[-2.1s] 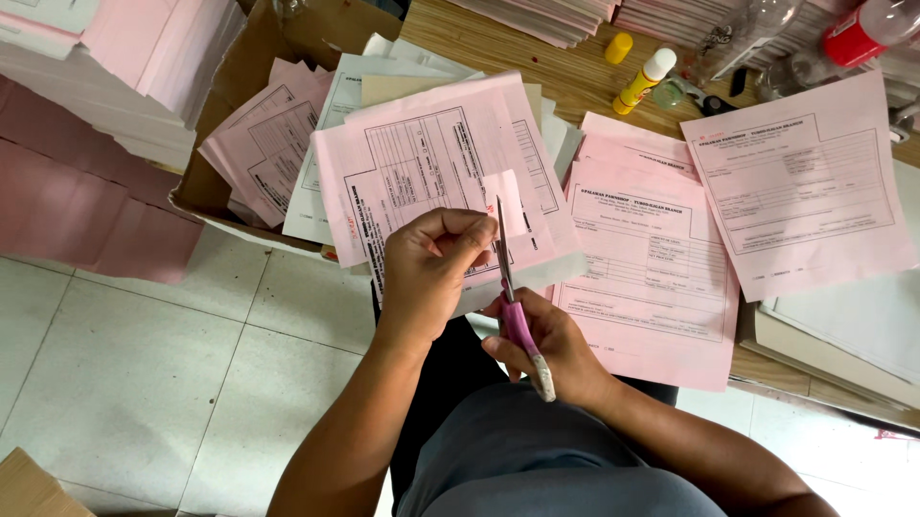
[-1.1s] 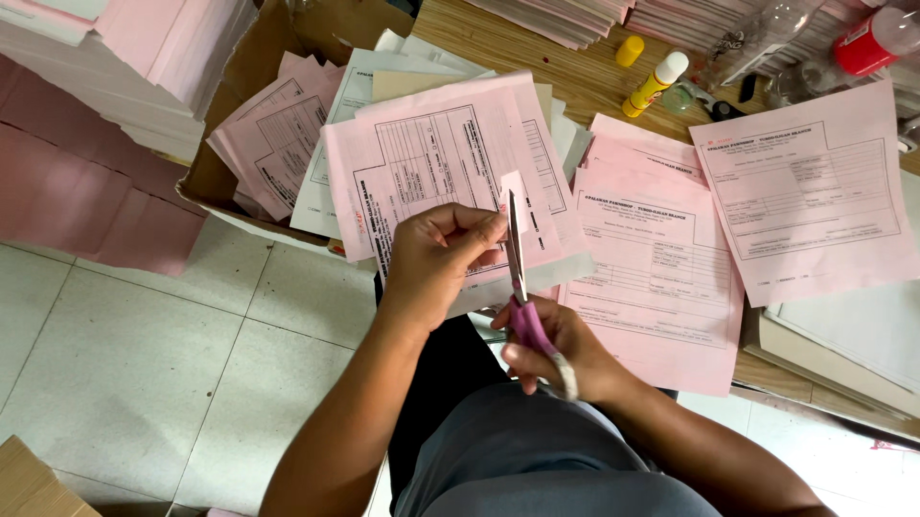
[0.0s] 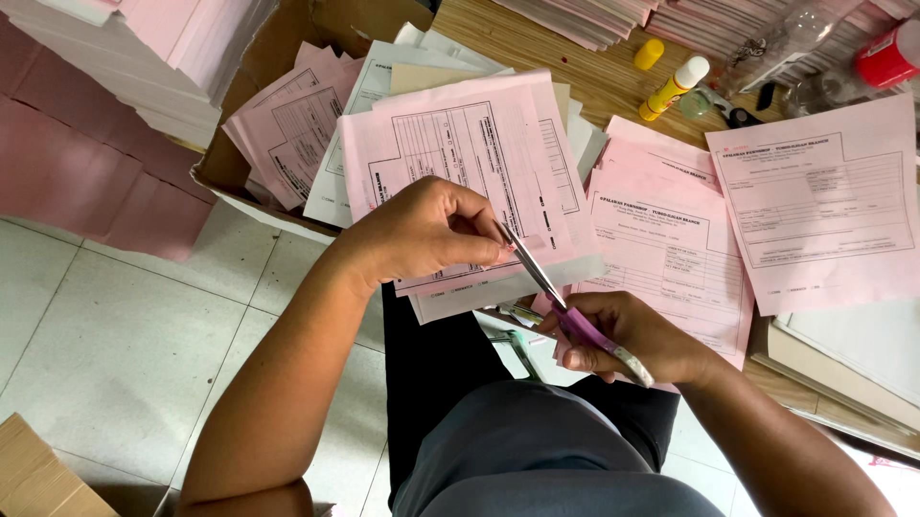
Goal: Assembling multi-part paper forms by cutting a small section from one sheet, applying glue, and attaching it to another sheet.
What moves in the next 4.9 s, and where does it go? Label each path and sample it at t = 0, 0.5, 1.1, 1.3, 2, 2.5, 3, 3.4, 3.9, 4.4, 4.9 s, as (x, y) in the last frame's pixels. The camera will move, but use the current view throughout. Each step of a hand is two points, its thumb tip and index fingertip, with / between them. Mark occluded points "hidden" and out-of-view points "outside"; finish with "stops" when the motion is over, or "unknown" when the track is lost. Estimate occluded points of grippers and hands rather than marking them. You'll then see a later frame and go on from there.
purple-handled scissors: (561, 306) (558, 303) (590, 131) (552, 155) stops
yellow glue stick: (673, 89) (673, 89) (673, 89) (673, 89) (525, 89) (474, 140) (485, 134) (476, 144) (479, 138) (515, 122) (480, 136)
small numbered pink paper slip: (512, 247) (502, 250) hidden hidden hidden (452, 170) (453, 179) (450, 180) (447, 176) (461, 167) (454, 169)
left hand: (502, 260)/(505, 253) (495, 256)/(499, 250) (469, 175)/(457, 176) (485, 178)/(456, 189) (464, 179)/(462, 169) (453, 184)/(439, 174) (451, 184)/(431, 175) (449, 184)/(431, 176) (435, 176)/(426, 163) (431, 182)/(434, 171) (445, 192)/(443, 169)
right hand: (558, 366)/(542, 335) (556, 355)/(547, 331) (593, 172)/(598, 146) (661, 93)/(723, 61) (529, 89)/(521, 68) (454, 161)/(468, 138) (468, 152)/(477, 130) (465, 153)/(472, 134) (466, 160)/(466, 142) (503, 139)/(504, 118) (467, 153)/(477, 135)

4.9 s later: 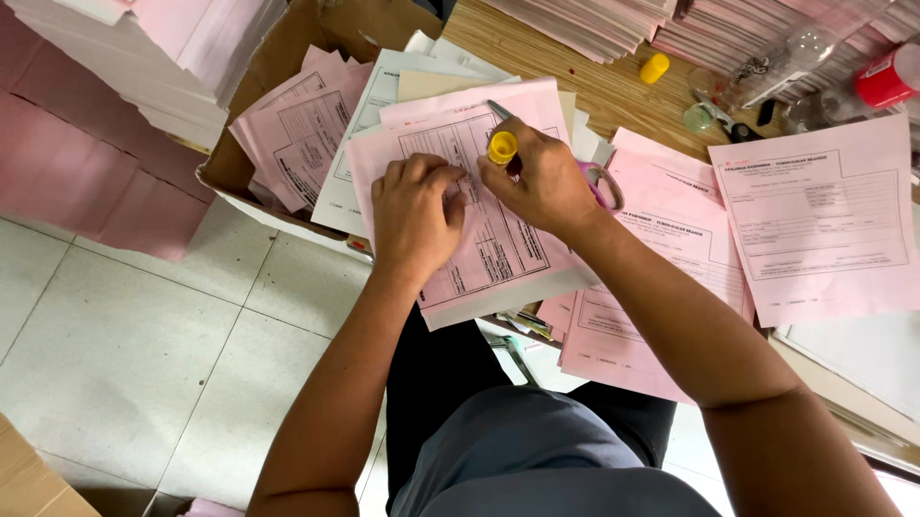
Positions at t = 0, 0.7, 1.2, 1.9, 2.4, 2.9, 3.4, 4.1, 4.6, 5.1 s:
yellow glue stick: (502, 148) (508, 143) (627, 50) (500, 147) (575, 107) (544, 123) (589, 109) (673, 82) (678, 91) (676, 90)
small numbered pink paper slip: (469, 178) (474, 174) hidden hidden hidden (496, 166) (489, 173) (487, 176) hidden hidden
left hand: (459, 201)/(458, 178) (478, 213)/(477, 177) (477, 198)/(484, 169) (484, 215)/(454, 130) (494, 215)/(456, 132) (495, 215)/(456, 133) (498, 188)/(488, 166) (479, 189)/(476, 164) (487, 169)/(483, 165) (493, 171)/(498, 154)
right hand: (485, 164)/(496, 146) (488, 153)/(506, 134) (639, 63)/(656, 52) (480, 161)/(501, 144) (572, 90)/(576, 98) (539, 103)/(543, 116) (597, 87)/(596, 99) (673, 90)/(698, 77) (665, 101)/(697, 83) (612, 135)/(614, 112)

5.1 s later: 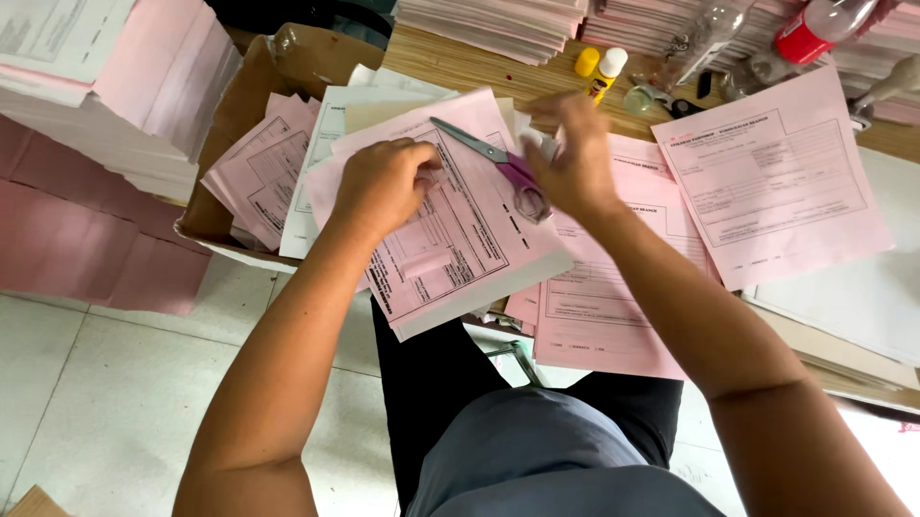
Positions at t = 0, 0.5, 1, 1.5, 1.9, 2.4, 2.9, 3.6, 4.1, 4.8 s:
purple-handled scissors: (506, 161) (506, 161) (506, 161) (506, 161) (506, 161) (506, 161) (508, 143) (541, 143) stops
small numbered pink paper slip: hidden hidden (419, 155) (488, 147) (519, 161) (612, 134) (602, 161) (592, 190) stops
pink form with clipped corner: (424, 224) (424, 224) (424, 224) (424, 224) (424, 224) (424, 224) (415, 201) stops
left hand: (437, 182)/(438, 166) (438, 183)/(444, 170) (440, 151)/(440, 145) (439, 143)/(479, 133) (477, 178)/(514, 159) (527, 204)/(514, 160) (565, 207)/(572, 167) (582, 168)/(589, 148) (584, 176)/(591, 152) (595, 198)/(590, 157)
right hand: (539, 132)/(534, 111) (497, 166)/(488, 151) (476, 165)/(473, 134) (509, 149)/(491, 153) (527, 170)/(509, 174) (609, 164)/(609, 152) (632, 268)/(655, 211) (597, 195)/(606, 202) (595, 195)/(611, 202) (595, 197)/(617, 202)

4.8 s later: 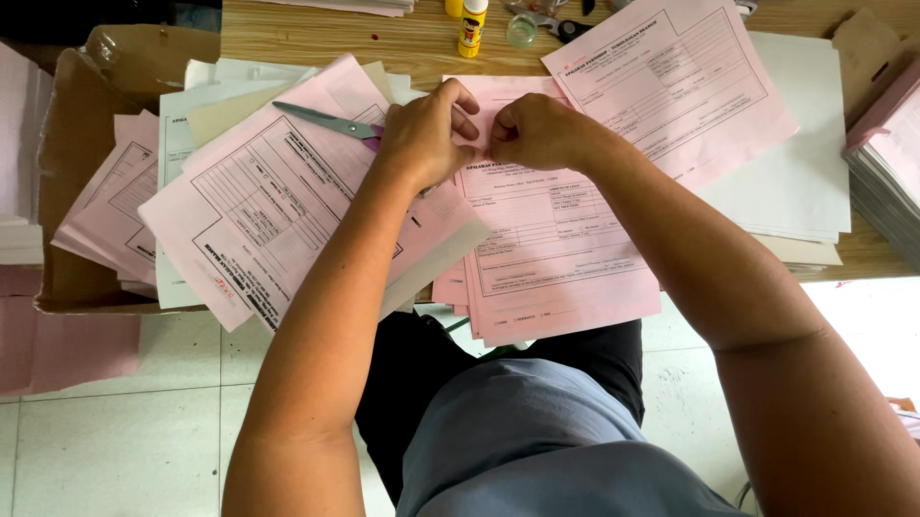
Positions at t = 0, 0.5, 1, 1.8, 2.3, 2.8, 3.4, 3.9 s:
purple-handled scissors: (367, 132) (367, 132) (367, 132) (367, 132) (367, 132) (367, 132) (322, 156) (333, 155)
left hand: (490, 158)/(473, 115) (482, 160)/(473, 116) (479, 158)/(472, 118) (465, 135)/(461, 116) (432, 131)/(435, 107) (334, 183)/(335, 167) (320, 305)/(302, 275) (330, 220)/(304, 199)
right hand: (490, 156)/(514, 157) (491, 156)/(513, 155) (499, 159)/(507, 138) (478, 159)/(507, 136) (470, 164)/(498, 140) (494, 120)/(506, 135) (392, 176)/(381, 157) (406, 177)/(386, 161)

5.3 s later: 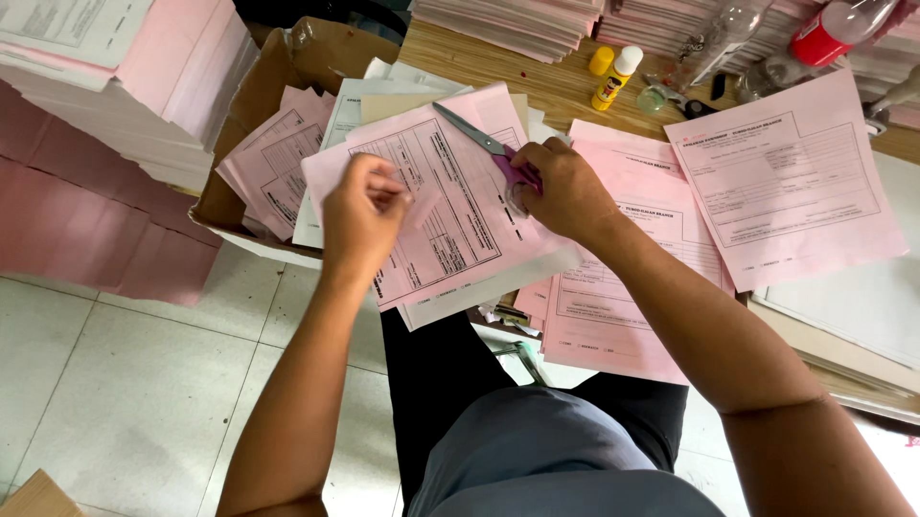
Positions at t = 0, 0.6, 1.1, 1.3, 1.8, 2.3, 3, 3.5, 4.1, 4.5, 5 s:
purple-handled scissors: (503, 152) (674, 138) (886, 212) (891, 201) (858, 237) outside outside outside (910, 284) (904, 293) (766, 307)
blank pink paper offcut: (418, 211) (402, 203) (280, 163) hidden hidden hidden hidden hidden hidden hidden hidden
pink form with clipped corner: (421, 201) (392, 201) (259, 168) (303, 134) stops
pink printed form: (630, 276) (630, 276) (630, 276) (630, 276) (630, 276) (630, 276) (670, 315) outside (763, 198) stops
pink printed form with red number: hidden (483, 151) (483, 151) (483, 151) (499, 160) (591, 114) (565, 117) (566, 140) (566, 148) (545, 152) (537, 176)
left hand: (403, 195)/(388, 172) (302, 162)/(288, 158) (173, 207)/(164, 203) (221, 178)/(166, 163) (391, 150)/(382, 126) (336, 140)/(324, 103) (326, 177)/(327, 158) (362, 234)/(359, 198) (378, 241)/(374, 212) (429, 261)/(420, 221) (479, 274)/(480, 220)
right hand: (529, 189)/(516, 164) (703, 191)/(700, 157) (884, 275)/(891, 241) (883, 265)/(887, 223) (854, 297)/(877, 256) (767, 328)/(809, 291) (798, 364)/(801, 346) (880, 291)/(895, 288) (903, 305)/outside (904, 339)/outside outside

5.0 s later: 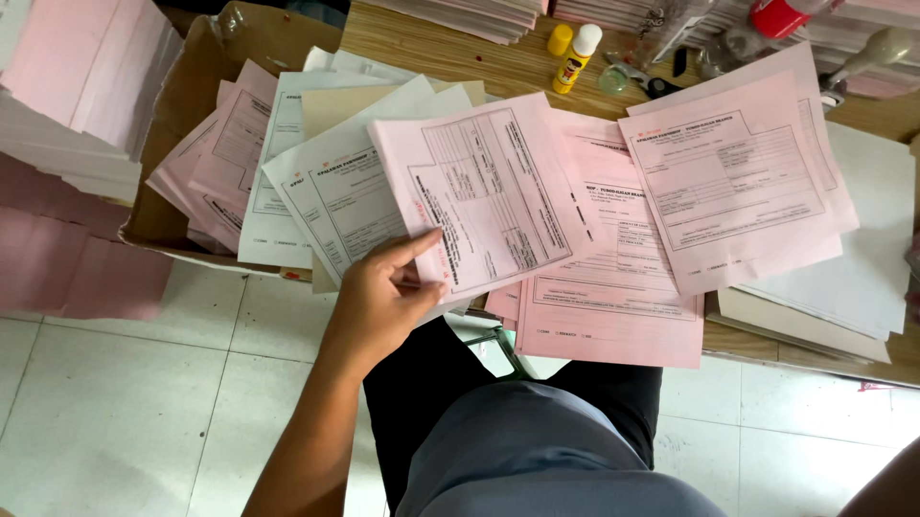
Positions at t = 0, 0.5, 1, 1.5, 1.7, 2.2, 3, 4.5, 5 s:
purple-handled scissors: (734, 295) (523, 345) (502, 316) (498, 313) (498, 315) (499, 310) (522, 355) (524, 306) (554, 251)
pink printed form with red number: (486, 194) (467, 151) (475, 162) (474, 163) (475, 162) (482, 171) (485, 250) (420, 202) (378, 224)
small pink paper corner piece: hidden hidden hidden hidden hidden hidden hidden (329, 305) (370, 291)
left hand: (439, 287)/(437, 229) (459, 224)/(451, 175) (458, 236)/(451, 185) (457, 235)/(451, 185) (457, 237)/(451, 185) (464, 246)/(460, 192) (429, 328)/(460, 247) (334, 311)/(338, 222) (387, 293)/(362, 267)
right hand: (887, 331)/(896, 269) (552, 394)/(501, 369) (516, 370)/(480, 337) (512, 367)/(480, 338) (508, 368)/(479, 339) (510, 359)/(481, 332) (564, 398)/(516, 374) (568, 347)/(510, 344) (501, 352)/(511, 258)

